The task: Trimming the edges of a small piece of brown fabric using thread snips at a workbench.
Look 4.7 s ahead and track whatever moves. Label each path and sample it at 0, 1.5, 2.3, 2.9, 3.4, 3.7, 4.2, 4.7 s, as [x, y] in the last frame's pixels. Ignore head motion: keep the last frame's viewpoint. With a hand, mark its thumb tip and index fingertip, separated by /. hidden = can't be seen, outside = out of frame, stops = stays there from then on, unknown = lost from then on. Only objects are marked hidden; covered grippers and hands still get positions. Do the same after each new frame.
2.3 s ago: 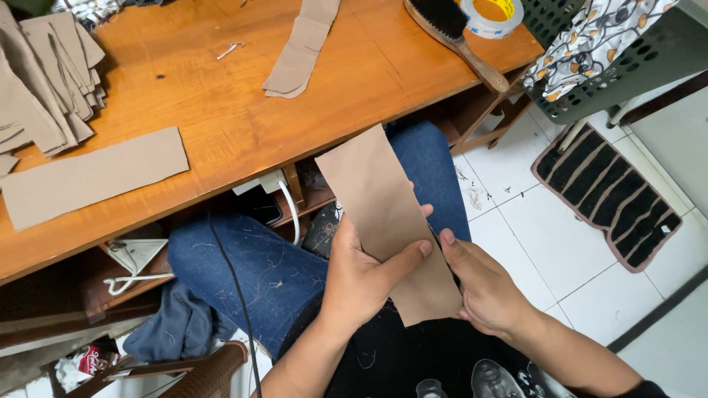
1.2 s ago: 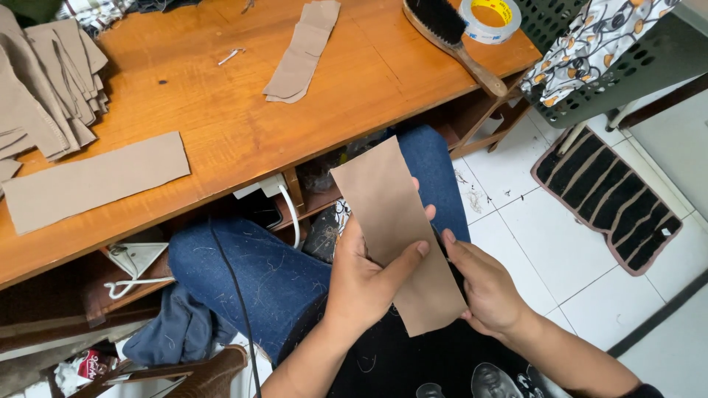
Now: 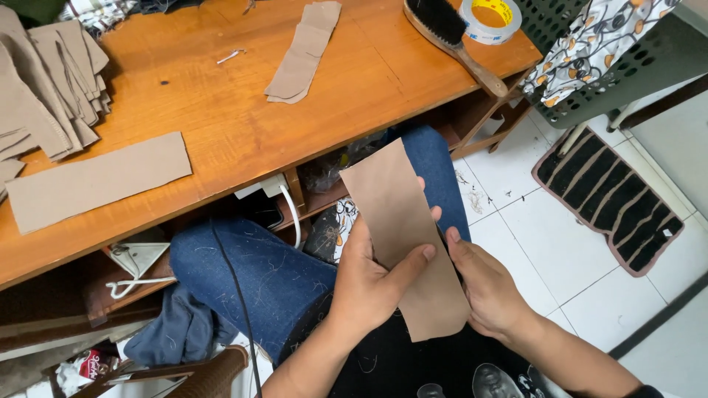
brown fabric strip: [405, 240] [404, 235] [404, 240] [393, 233] [384, 225] [392, 233] [391, 230] [398, 231]
black thread snips: [451, 256] [450, 260] [451, 259] [449, 260] [443, 272] [448, 266] [447, 262] [447, 257]
left hand: [432, 247]/[415, 186] [423, 234]/[413, 204] [422, 235]/[415, 204] [410, 227]/[397, 196] [401, 222]/[377, 184] [417, 230]/[396, 191] [412, 231]/[392, 196] [420, 235]/[403, 191]
right hand: [452, 231]/[410, 256] [453, 229]/[418, 259] [454, 227]/[440, 285] [454, 232]/[444, 273] [441, 244]/[420, 299] [451, 237]/[445, 283] [447, 232]/[444, 281] [455, 228]/[446, 274]

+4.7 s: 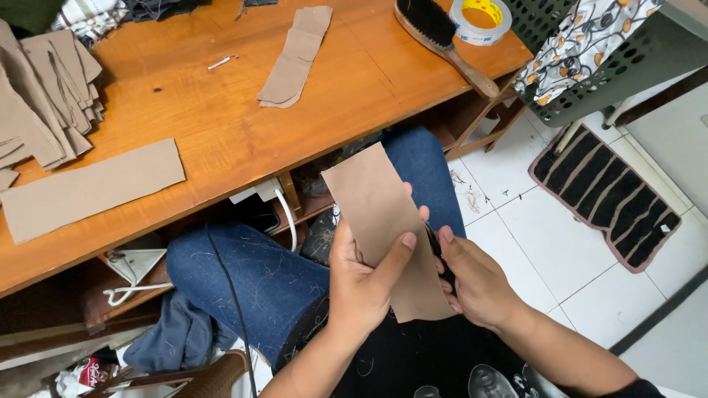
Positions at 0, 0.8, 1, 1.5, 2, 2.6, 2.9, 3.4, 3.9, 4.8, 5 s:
left hand: [410, 236]/[393, 192] [406, 235]/[396, 212] [407, 234]/[392, 212] [410, 237]/[390, 197] [413, 237]/[397, 205] [413, 238]/[398, 206] [413, 238]/[398, 207] [413, 239]/[396, 207] [417, 237]/[403, 208] [415, 236]/[398, 205] [416, 234]/[400, 201]

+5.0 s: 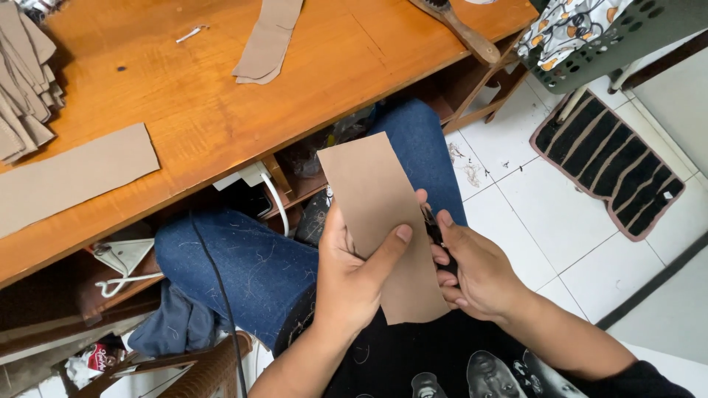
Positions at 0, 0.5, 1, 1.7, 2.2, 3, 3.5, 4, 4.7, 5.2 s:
brown fabric strip: [383, 229] [377, 225] [392, 237] [396, 239] [397, 241] [399, 241] [400, 242] [406, 246] [410, 249] [413, 249]
black thread snips: [438, 240] [453, 245] [437, 254] [436, 247] [439, 243] [439, 242] [440, 243] [446, 245] [445, 236] [447, 237]
left hand: [407, 226]/[390, 188] [391, 218]/[322, 146] [410, 226]/[338, 162] [417, 230]/[348, 163] [422, 230]/[360, 164] [422, 229]/[376, 169] [423, 229]/[379, 173] [428, 235]/[369, 168] [435, 237]/[405, 182] [437, 238]/[407, 183]
right hand: [447, 207]/[447, 261] [461, 213]/[448, 259] [444, 225]/[431, 263] [441, 219]/[428, 263] [445, 217]/[411, 258] [445, 217]/[421, 269] [444, 218]/[416, 267] [449, 211]/[445, 276] [453, 209]/[402, 239] [451, 210]/[408, 250]

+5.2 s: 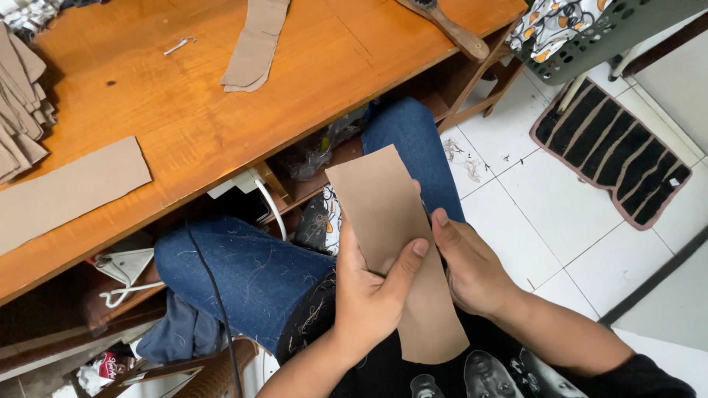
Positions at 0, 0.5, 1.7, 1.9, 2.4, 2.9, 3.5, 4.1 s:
brown fabric strip: [398, 253] [402, 257] [407, 261] [409, 262] [411, 262] [412, 261] [408, 257] [388, 229]
black thread snips: [436, 238] [442, 238] [445, 236] [448, 236] [449, 236] [449, 235] [455, 230] [447, 238]
left hand: [422, 242]/[390, 187] [424, 245]/[388, 193] [430, 251]/[398, 197] [432, 252]/[401, 197] [437, 253]/[404, 197] [438, 256]/[408, 199] [434, 247]/[402, 190] [396, 236]/[421, 219]
right hand: [439, 211]/[399, 252] [447, 205]/[440, 265] [449, 201]/[414, 249] [453, 200]/[435, 254] [452, 200]/[424, 256] [455, 199]/[427, 256] [480, 198]/[422, 230] [415, 244]/[423, 246]

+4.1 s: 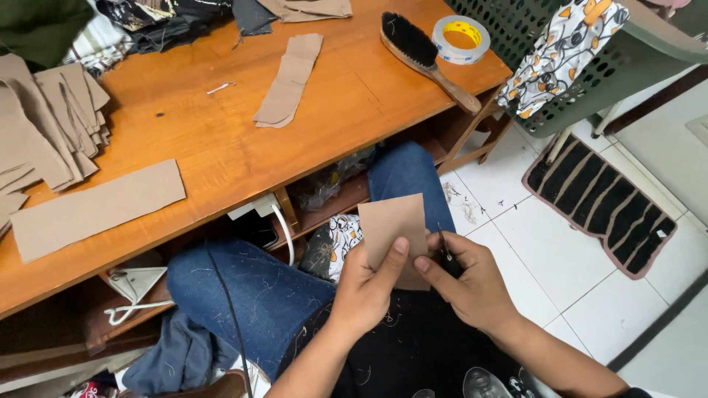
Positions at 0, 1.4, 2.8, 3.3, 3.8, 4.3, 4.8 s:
brown fabric strip: [396, 243] [403, 272] [399, 265] [393, 273] [394, 283] [393, 273] [393, 272]
black thread snips: [447, 254] [453, 236] [443, 266] [434, 269] stops
left hand: [404, 244]/[425, 235] [394, 239]/[410, 259] [404, 247]/[412, 247] [399, 243]/[402, 252] [401, 242]/[399, 247] [401, 242]/[392, 269] [402, 243]/[395, 268]
right hand: [419, 259]/[425, 262] [425, 242]/[426, 250] [446, 249]/[418, 268] [440, 250]/[428, 290] [433, 248]/[422, 296] stops

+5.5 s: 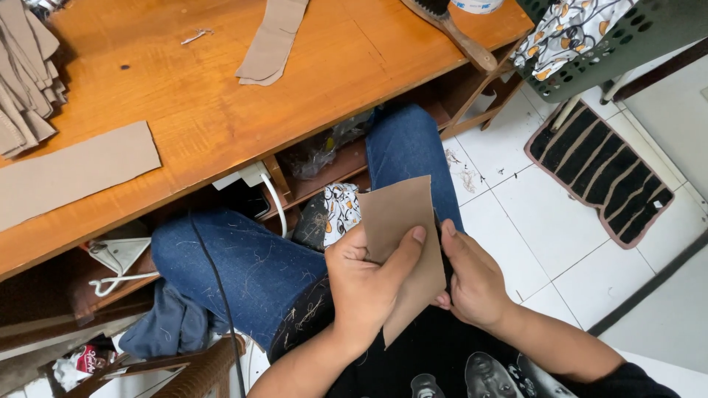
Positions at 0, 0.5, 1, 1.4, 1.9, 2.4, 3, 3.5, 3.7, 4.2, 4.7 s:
brown fabric strip: [404, 256] [403, 258] [406, 257] [410, 260] [412, 263] [415, 267] [419, 269] [423, 271] stops
black thread snips: [444, 252] [442, 247] [444, 246] [446, 236] [448, 235] [454, 241] [456, 229] [461, 225] [462, 230] [462, 225] [465, 219]
left hand: [417, 232]/[411, 253] [416, 232]/[414, 243] [419, 234]/[417, 233] [424, 238]/[420, 230] [428, 239]/[421, 226] [432, 239]/[420, 219] [438, 246]/[424, 220] [442, 248]/[427, 219] stops
right hand: [449, 225]/[431, 280] [450, 220]/[434, 283] [450, 217]/[432, 277] [457, 214]/[405, 235] [457, 214]/[405, 237] [465, 212]/[422, 224] [469, 205]/[410, 214] [476, 199]/[423, 209] [476, 201]/[448, 249] [476, 201]/[422, 211] [483, 195]/[432, 215]

